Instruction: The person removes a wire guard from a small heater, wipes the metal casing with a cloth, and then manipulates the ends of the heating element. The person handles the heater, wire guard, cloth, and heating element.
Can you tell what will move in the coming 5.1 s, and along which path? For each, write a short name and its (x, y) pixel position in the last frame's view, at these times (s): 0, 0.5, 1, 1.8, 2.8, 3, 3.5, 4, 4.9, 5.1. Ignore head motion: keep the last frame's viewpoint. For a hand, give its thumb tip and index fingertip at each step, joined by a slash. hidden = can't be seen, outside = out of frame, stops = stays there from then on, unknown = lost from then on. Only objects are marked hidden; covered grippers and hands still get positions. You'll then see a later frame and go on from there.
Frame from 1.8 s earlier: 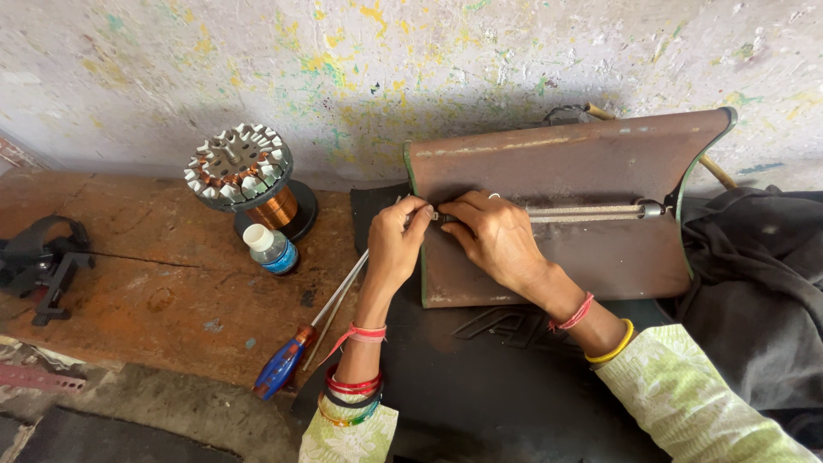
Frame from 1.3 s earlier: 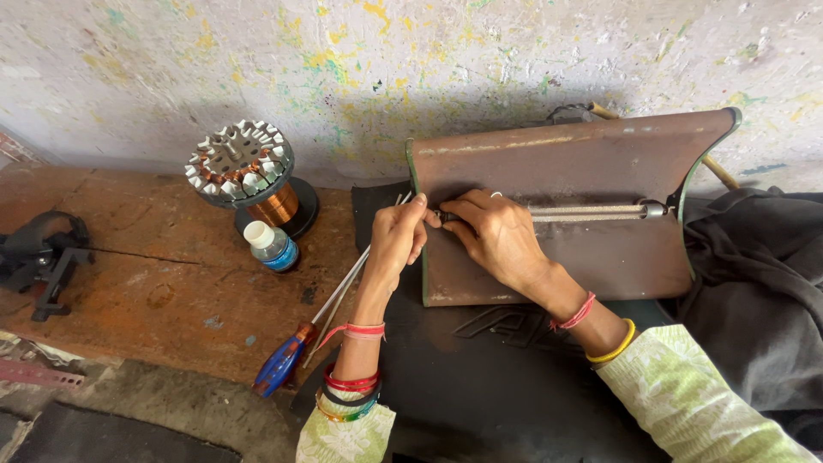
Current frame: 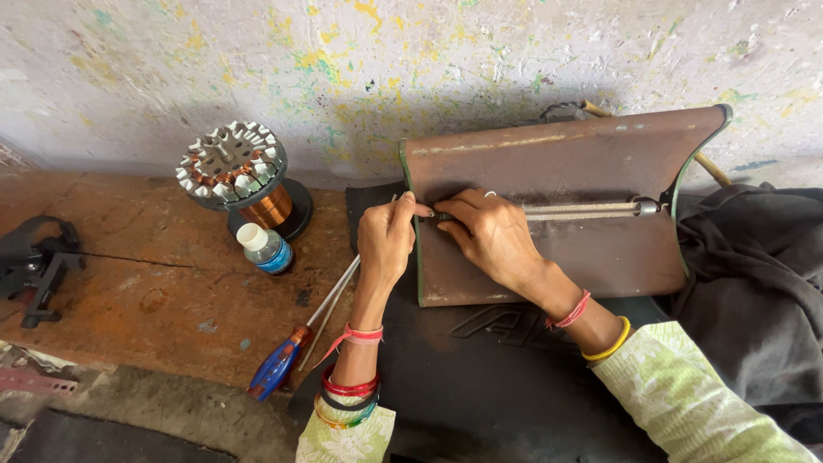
left hand: (410, 193)/(427, 215) (408, 192)/(423, 213) (415, 196)/(421, 212) (416, 198)/(426, 210) (430, 207)/(429, 218) (420, 203)/(426, 217) (426, 209)/(427, 210) (425, 220)/(427, 207) (416, 214)/(427, 208) (425, 224)/(427, 211)

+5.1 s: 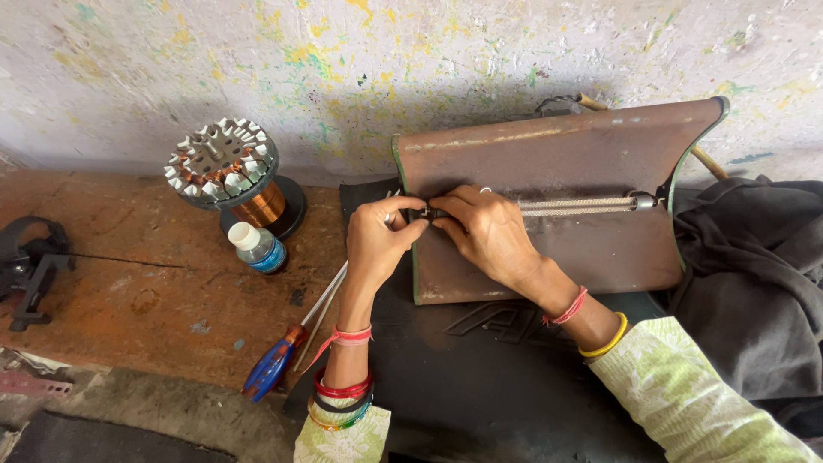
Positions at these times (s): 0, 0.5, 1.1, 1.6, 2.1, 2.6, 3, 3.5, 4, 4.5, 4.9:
left hand: (420, 220)/(422, 208) (419, 206)/(421, 210) (423, 213)/(420, 205) (394, 232)/(393, 241) (402, 236)/(385, 246) (435, 214)/(433, 196) (439, 216)/(432, 200) (428, 218)/(429, 205) (425, 219)/(427, 214) (417, 211)/(421, 204) (424, 209)/(428, 209)
right hand: (439, 222)/(437, 204) (439, 223)/(437, 204) (440, 222)/(436, 203) (439, 223)/(437, 206) (441, 220)/(437, 201) (460, 220)/(453, 197) stops

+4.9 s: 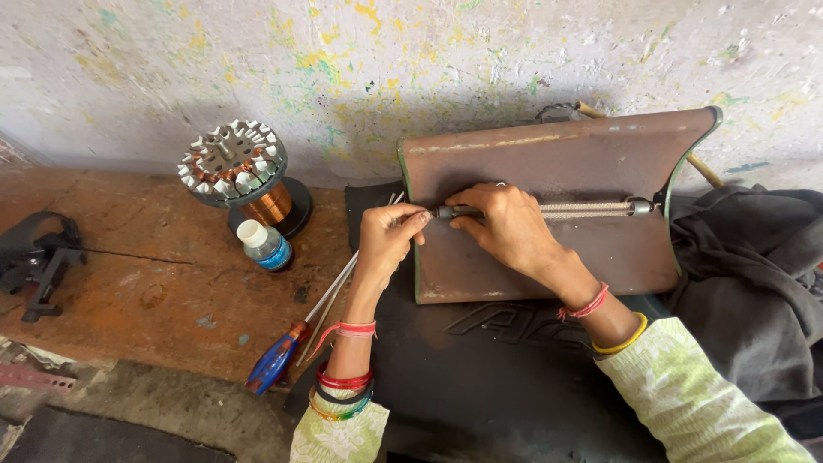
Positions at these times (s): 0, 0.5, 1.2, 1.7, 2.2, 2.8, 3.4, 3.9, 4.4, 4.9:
left hand: (428, 214)/(432, 214) (426, 208)/(428, 207) (422, 223)/(417, 223) (415, 204)/(410, 202) (416, 232)/(415, 229) (402, 197)/(399, 190) (405, 200)/(405, 194) (444, 231)/(443, 202) (434, 218)/(437, 203) (437, 218)/(438, 203)

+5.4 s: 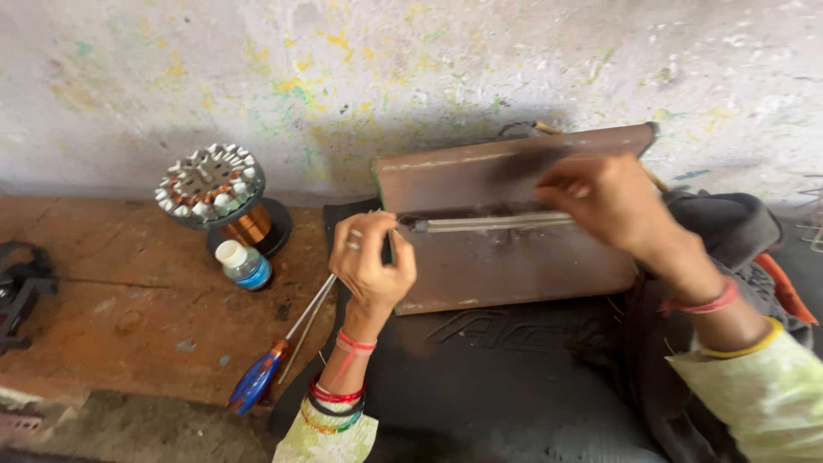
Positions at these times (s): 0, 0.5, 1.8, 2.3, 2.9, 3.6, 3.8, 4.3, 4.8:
heating element rod with metal end caps: (514, 221) (490, 221) (490, 230) stops
left hand: (393, 229)/(393, 220) (585, 228)/(582, 209) stops
right hand: (545, 193)/(546, 182) (594, 203)/(584, 194) (600, 199)/(586, 226) (602, 215)/(597, 208) (607, 223)/(605, 209) (613, 225)/(600, 208) (610, 223)/(600, 209) (605, 226)/(605, 209) (624, 224)/(613, 213)

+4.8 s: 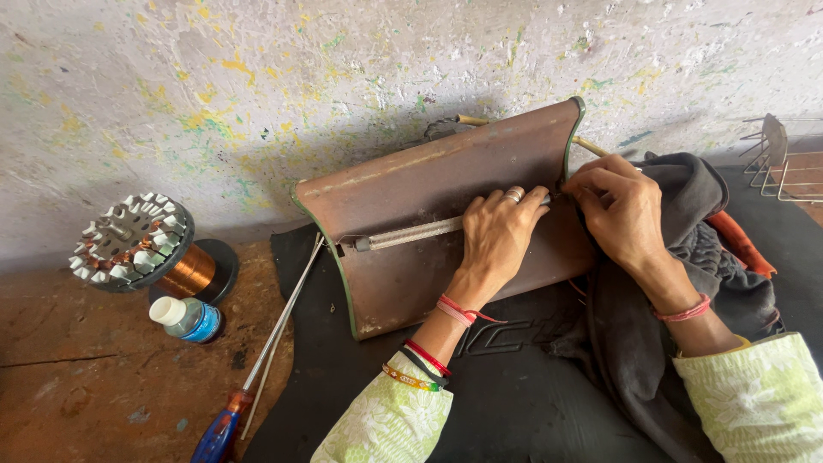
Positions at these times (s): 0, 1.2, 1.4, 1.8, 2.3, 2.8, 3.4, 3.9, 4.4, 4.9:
right hand: (583, 197)/(570, 187) (580, 192)/(568, 187) (579, 193)/(565, 186) (571, 198)/(559, 185) (574, 197)/(565, 182) (566, 197)/(561, 181) (579, 200)/(564, 194) (574, 202)/(567, 190) (579, 197)/(570, 185) (581, 193)/(568, 185)

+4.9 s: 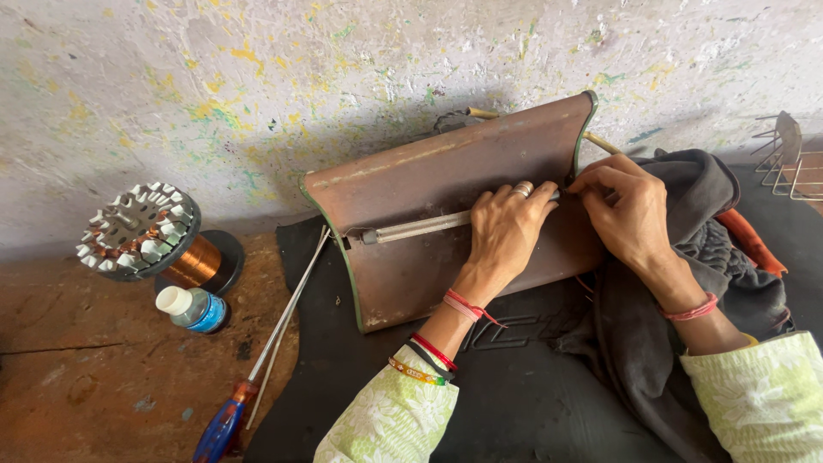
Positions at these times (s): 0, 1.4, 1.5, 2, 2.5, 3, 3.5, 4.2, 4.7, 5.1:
right hand: (589, 190)/(576, 181) (586, 191)/(575, 179) (589, 191)/(575, 180) (573, 190)/(568, 181) (569, 177)/(563, 192) (568, 181)/(559, 179) (570, 189)/(566, 177) (568, 172)/(564, 201) (575, 191)/(574, 182) (577, 199)/(574, 182)

